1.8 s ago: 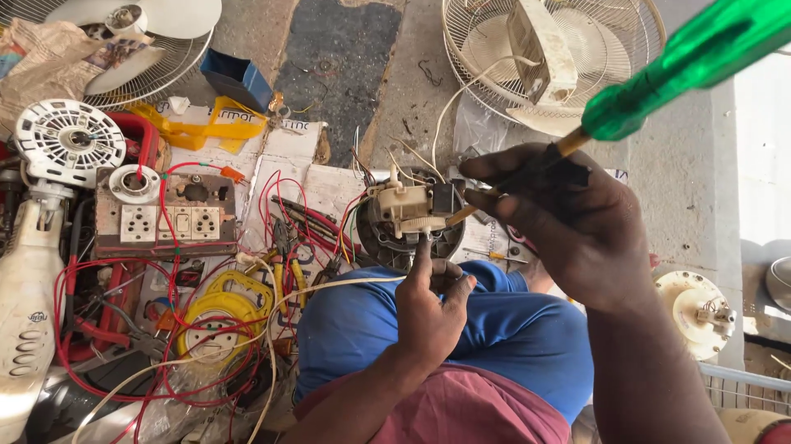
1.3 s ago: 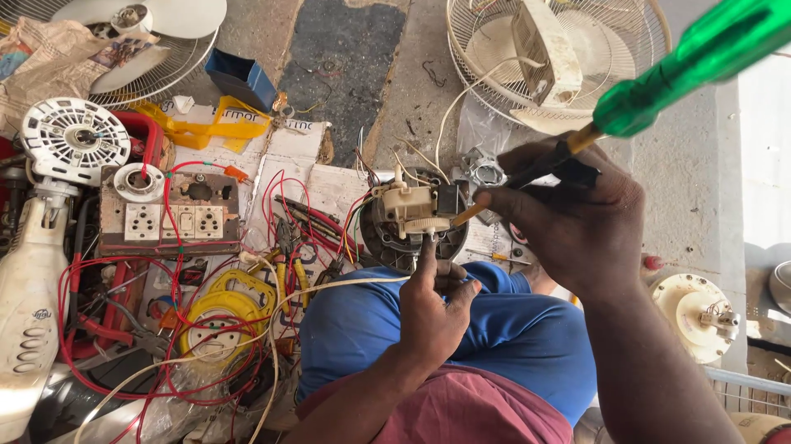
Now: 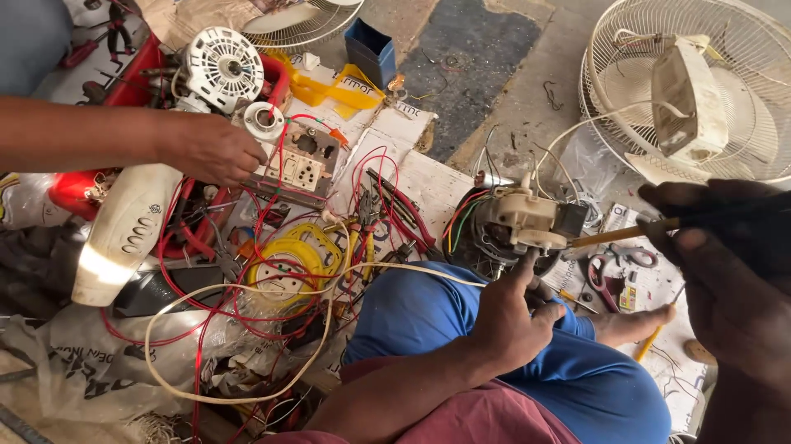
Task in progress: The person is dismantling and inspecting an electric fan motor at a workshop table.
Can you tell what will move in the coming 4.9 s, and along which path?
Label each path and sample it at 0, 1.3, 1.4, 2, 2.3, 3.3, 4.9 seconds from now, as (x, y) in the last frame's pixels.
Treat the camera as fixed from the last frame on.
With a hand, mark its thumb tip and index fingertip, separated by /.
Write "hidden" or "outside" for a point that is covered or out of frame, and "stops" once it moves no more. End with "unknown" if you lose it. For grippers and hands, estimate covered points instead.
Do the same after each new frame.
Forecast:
green-handled screwdriver: (674, 224) (666, 238) (673, 236) (567, 363) (533, 403) (530, 384) (530, 384)
left hand: (561, 311)/(540, 246) (561, 311)/(538, 252) (563, 312)/(539, 249) (554, 314)/(539, 253) (510, 281)/(501, 254) (513, 290)/(490, 216) (541, 267)/(513, 200)
right hand: (683, 234)/(711, 189) (655, 261)/(668, 233) (671, 247)/(711, 207) outside (579, 429)/(557, 400) (553, 267)/(561, 255) (525, 343)/(517, 342)

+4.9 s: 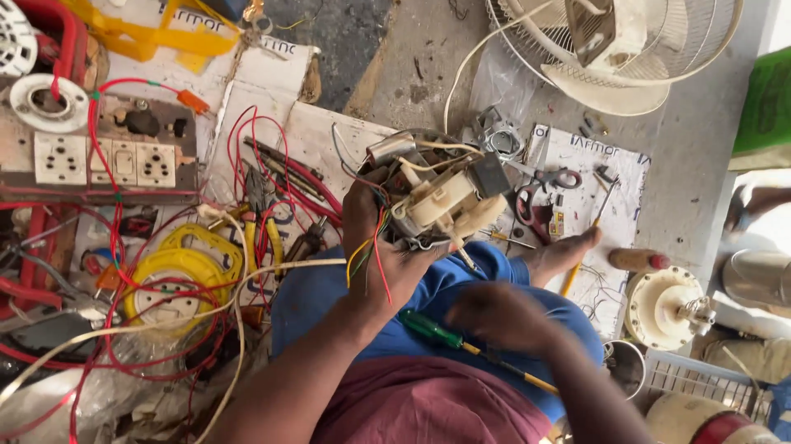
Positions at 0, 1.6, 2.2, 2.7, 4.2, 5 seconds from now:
green-handled screwdriver: (472, 349) hidden (691, 232) hidden (620, 252) (663, 274)
fan motor with cream gearbox: (430, 203) (437, 210) (445, 204) (446, 213) (510, 350) (510, 350)
left hand: (457, 251)/(408, 180) (461, 241)/(412, 190) (454, 240)/(429, 188) (450, 251)/(435, 193) (503, 265)/(500, 239) (522, 283)/(514, 250)

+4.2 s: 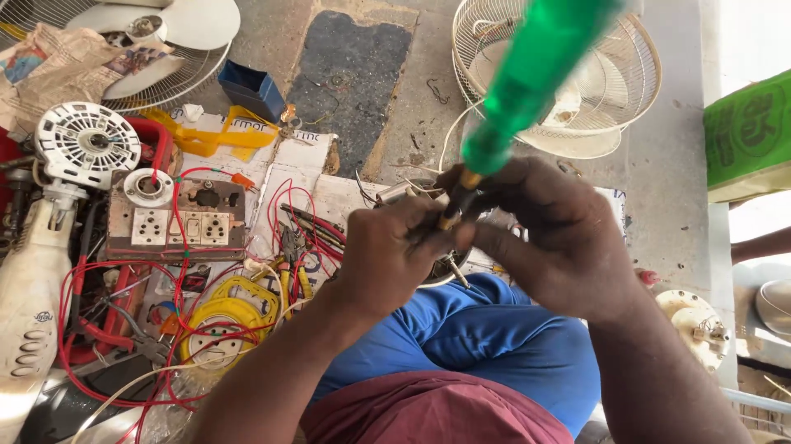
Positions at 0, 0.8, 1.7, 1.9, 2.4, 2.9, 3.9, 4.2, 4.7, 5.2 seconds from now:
green-handled screwdriver: (476, 170) (503, 179) (475, 183) (483, 177) (512, 184) (506, 178) (477, 184) (508, 196) (518, 193) (543, 185)
left hand: (456, 234)/(450, 215) (464, 236)/(455, 215) (470, 243)/(434, 204) (451, 237)/(450, 206) (452, 246)/(459, 219) (463, 245)/(442, 206) (455, 270)/(415, 242) (433, 273)/(418, 259) (430, 260)/(420, 252) (431, 264)/(424, 255)
right hand: (468, 227)/(463, 186) (458, 227)/(467, 139) (449, 236)/(461, 137) (446, 237)/(462, 133) (449, 236)/(468, 130) (447, 238)/(462, 136) (439, 252)/(446, 174) (452, 252)/(464, 208) (478, 248)/(471, 214) (487, 239)/(479, 214)

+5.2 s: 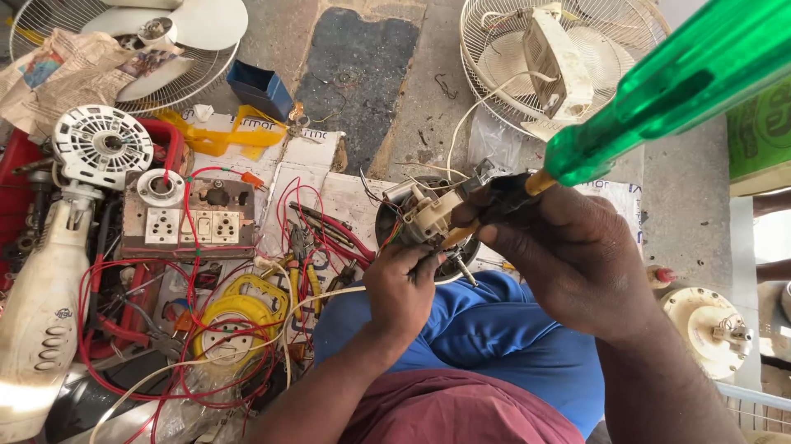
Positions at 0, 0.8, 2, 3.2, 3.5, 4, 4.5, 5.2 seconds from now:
green-handled screwdriver: (550, 176) (682, 312) (532, 367) hidden hidden hidden hidden (658, 255)
fan motor with cream gearbox: (426, 223) (426, 223) (426, 223) (426, 223) (426, 223) (426, 223) (419, 246) (450, 235)
left hand: (439, 257)/(432, 248) (434, 263)/(428, 254) (411, 289)/(414, 264) unknown
right hand: (492, 234)/(483, 208) (709, 322)/(709, 286) (570, 421)/(549, 397) unknown

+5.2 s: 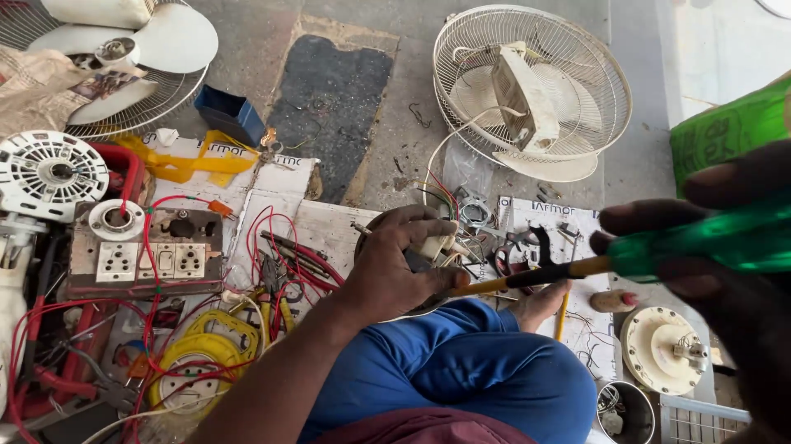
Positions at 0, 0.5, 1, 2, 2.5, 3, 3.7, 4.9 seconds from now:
green-handled screwdriver: (599, 264) (553, 257) (549, 257) (534, 224) (569, 227) (526, 245) (495, 230) (492, 245)
left hand: (467, 284)/(453, 232) (463, 273)/(449, 230) (461, 274)/(448, 230) (441, 248)/(445, 210) (434, 230)/(444, 202) (471, 281)/(460, 255) (470, 284)/(449, 256) (459, 296)/(450, 261)
right hand: (685, 259)/(639, 211) (609, 258)/(632, 182) (601, 257)/(629, 175) (671, 83)/(604, 77) (771, 48)/(637, 55) (492, 264)/(512, 203) (450, 274)/(448, 233) (452, 290)/(475, 193)

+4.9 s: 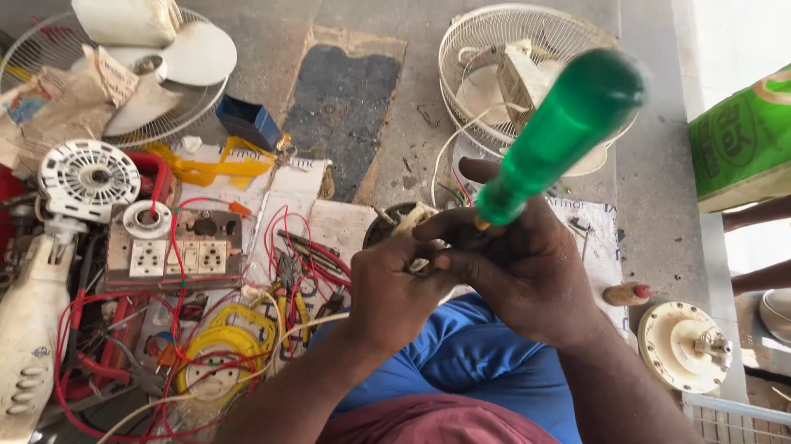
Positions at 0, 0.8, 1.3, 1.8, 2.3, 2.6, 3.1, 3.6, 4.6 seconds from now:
green-handled screwdriver: (488, 218) (488, 226) (492, 231) (490, 220) (519, 223) (524, 233) (519, 216) (518, 214) (521, 226)
left hand: (463, 275)/(451, 239) (468, 272)/(458, 230) (460, 265)/(441, 254) (443, 296)/(426, 288) (434, 287)/(424, 278) stops
right hand: (452, 263)/(470, 169) (457, 269)/(475, 173) (456, 274)/(472, 181) (453, 272)/(457, 215) (459, 271)/(464, 238) (464, 274)/(462, 242) (453, 267)/(462, 225) (461, 271)/(460, 228) (460, 269)/(457, 252)

